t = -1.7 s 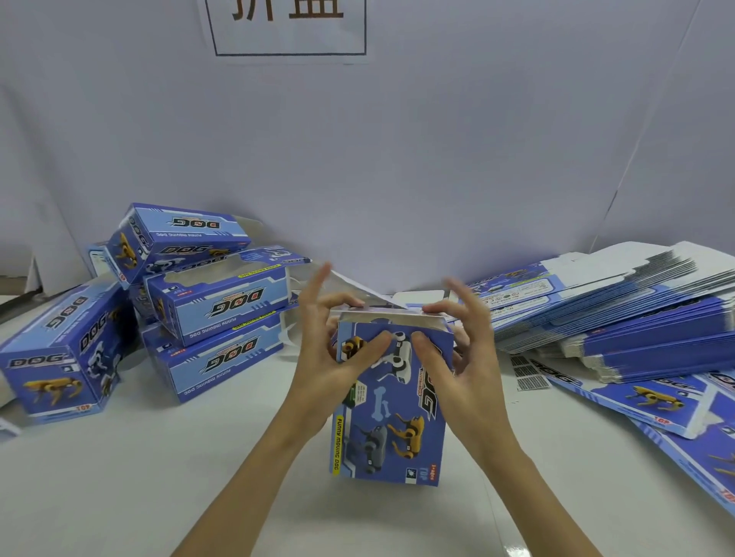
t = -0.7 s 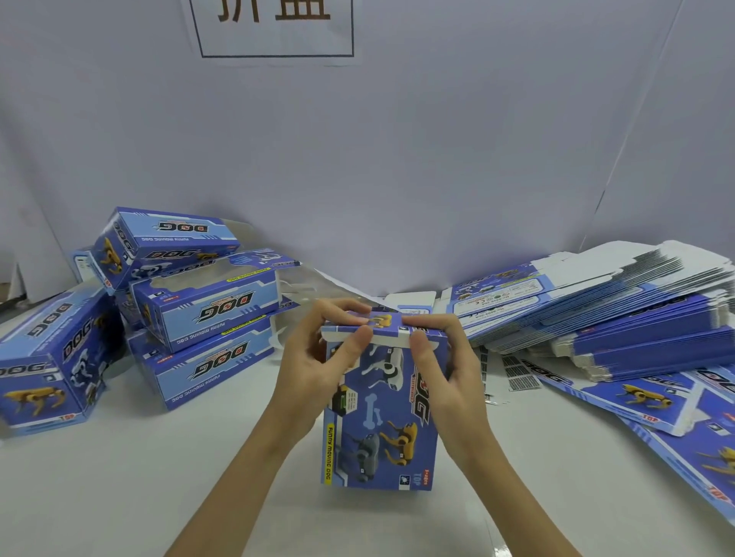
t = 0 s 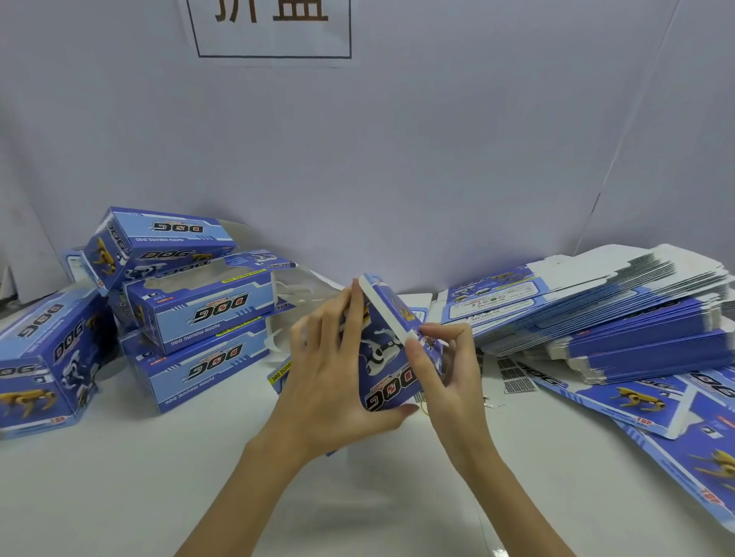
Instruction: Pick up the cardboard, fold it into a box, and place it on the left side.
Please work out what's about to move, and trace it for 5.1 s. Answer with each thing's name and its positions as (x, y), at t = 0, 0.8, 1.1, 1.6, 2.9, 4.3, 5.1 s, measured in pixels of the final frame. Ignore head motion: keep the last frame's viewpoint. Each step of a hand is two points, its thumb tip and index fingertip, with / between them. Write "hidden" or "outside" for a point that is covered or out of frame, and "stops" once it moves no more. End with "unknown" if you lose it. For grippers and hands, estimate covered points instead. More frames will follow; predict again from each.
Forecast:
blue DOG toy box: (370, 354) (335, 340) (353, 336) (349, 289) outside stops
blue DOG toy box: (418, 306) (418, 306) (418, 306) (418, 306) (347, 340) (344, 341) (339, 356)
left hand: (416, 403)/(360, 291) (285, 307)/(315, 307) (328, 308)/(307, 283) (256, 310)/(302, 317) (265, 331)/(298, 348) (352, 347)/(333, 301) (348, 361)/(335, 316)
right hand: (411, 342)/(423, 332) (376, 359)/(373, 328) (371, 363)/(398, 310) (397, 308)/(398, 310) (392, 371)/(364, 339) (374, 366)/(382, 323) (350, 389)/(358, 346)

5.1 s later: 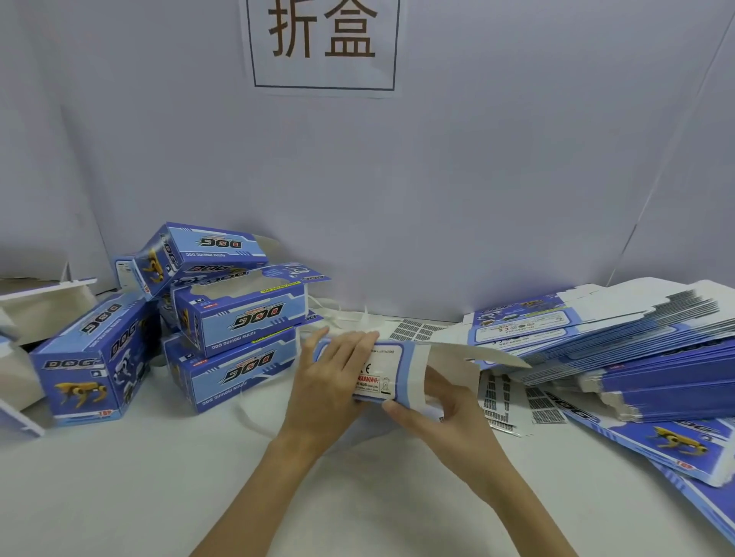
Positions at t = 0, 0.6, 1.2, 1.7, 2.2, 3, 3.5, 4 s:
blue DOG toy box: (385, 370) (391, 319) (365, 331) (376, 344) (395, 369) (408, 418) (404, 421) (392, 369)
left hand: (377, 377)/(368, 332) (383, 358)/(336, 307) (336, 323)/(327, 309) (345, 323)/(345, 311) (367, 328)/(347, 304) (378, 368)/(391, 338) (382, 375)/(396, 347) (352, 332)/(354, 316)
right hand: (383, 405)/(392, 363) (435, 358)/(500, 316) (394, 383)/(429, 316) (402, 374)/(440, 305) (414, 367)/(421, 333) (438, 381)/(437, 359) (437, 380)/(435, 370) (429, 354)/(392, 367)

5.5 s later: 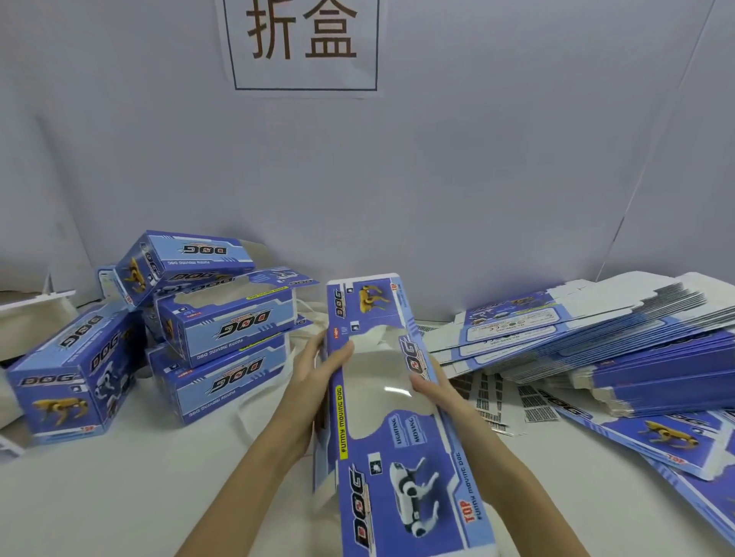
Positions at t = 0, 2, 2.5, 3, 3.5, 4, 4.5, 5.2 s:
blue DOG toy box: (385, 396) hidden (387, 404) (390, 434) (387, 459) (374, 454) (398, 366) (354, 395)

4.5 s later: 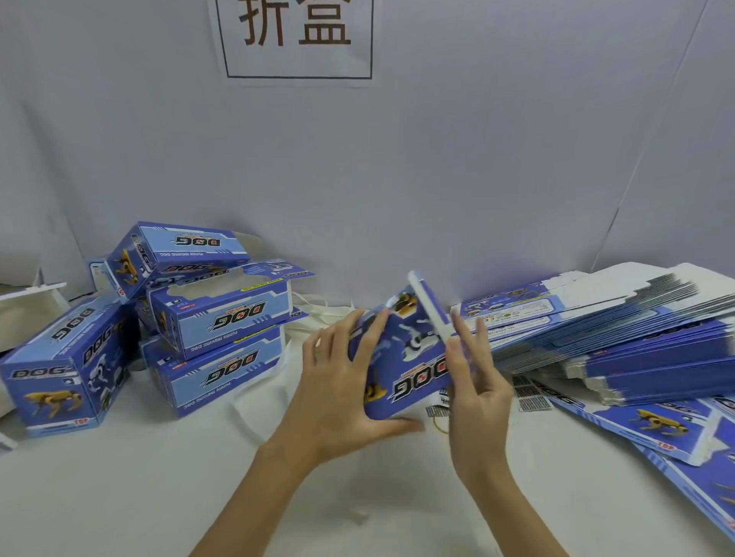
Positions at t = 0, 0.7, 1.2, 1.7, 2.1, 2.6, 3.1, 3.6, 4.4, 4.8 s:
blue DOG toy box: (393, 356) (349, 385) (341, 378) (344, 377) (341, 369) (338, 360) (331, 360) (336, 361) (342, 358) (374, 339)
left hand: (420, 413)/(379, 308) (422, 425)/(395, 326) (415, 417)/(380, 312) (421, 416)/(381, 313) (416, 401)/(366, 301) (400, 379)/(340, 291) (402, 385)/(382, 322) (401, 385)/(367, 300) (413, 394)/(358, 292) (312, 309)/(328, 301)
right hand: (452, 342)/(459, 313) (413, 360)/(415, 314) (407, 365)/(406, 321) (411, 357)/(410, 322) (402, 363)/(417, 314) (387, 377)/(400, 326) (408, 356)/(398, 323) (376, 380)/(398, 327) (377, 382)/(398, 319) (389, 400)/(382, 344)

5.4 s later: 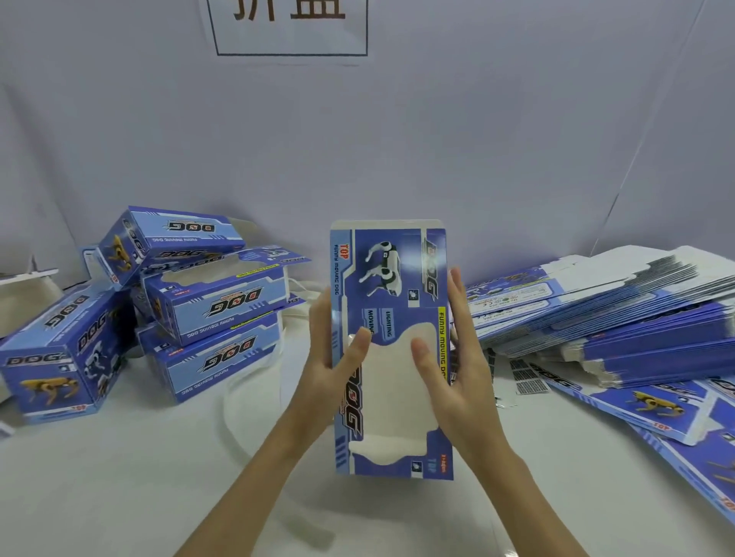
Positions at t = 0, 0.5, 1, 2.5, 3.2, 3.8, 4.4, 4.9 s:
blue DOG toy box: (392, 362) (389, 373) (369, 352) (383, 392) (383, 392) (364, 381) (349, 313) (381, 282)
left hand: (371, 322)/(344, 279) (369, 327)/(360, 295) (330, 310)/(340, 270) (364, 320)/(347, 299) (352, 323)/(363, 311) (353, 314)/(328, 289) (293, 296)/(335, 297) (276, 299)/(309, 297)
right hand: (415, 337)/(451, 276) (410, 338)/(423, 313) (341, 381)/(399, 300) (425, 327)/(444, 290) (427, 337)/(415, 315) (417, 336)/(425, 319) (397, 337)/(372, 331) (408, 320)/(420, 307)

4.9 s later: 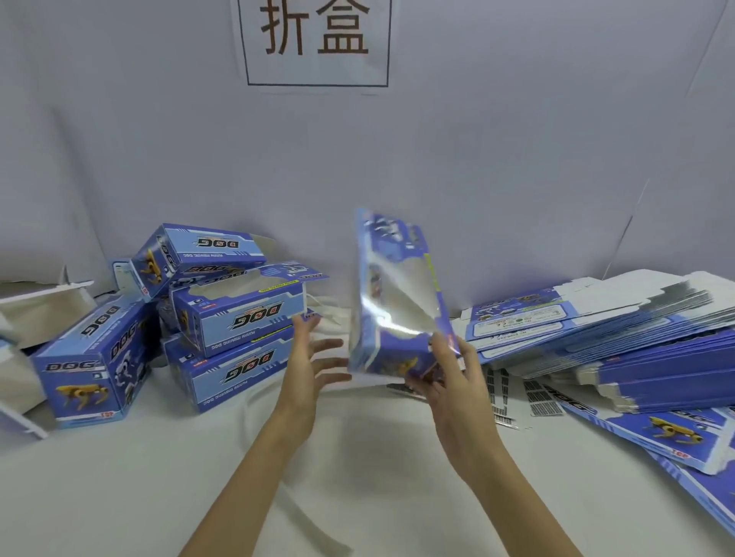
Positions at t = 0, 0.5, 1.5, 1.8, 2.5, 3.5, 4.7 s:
blue DOG toy box: (399, 301) (58, 320) stops
flat blue DOG box cardboard: (535, 308) (535, 308) (538, 330) (534, 318) (386, 322) (438, 363) (388, 371)
left hand: (300, 316)/(329, 314) (309, 337)/(342, 362) (318, 341)/(349, 366) (333, 348)/(352, 365) (364, 348)/(315, 304) (366, 408)/(384, 375) (364, 417)/(388, 369)
right hand: (427, 339)/(437, 326) (345, 326)/(349, 297) (457, 369)/(466, 342) (492, 345)/(473, 325) (439, 349)/(429, 351) (505, 335)/(445, 329) (439, 383)/(436, 379)

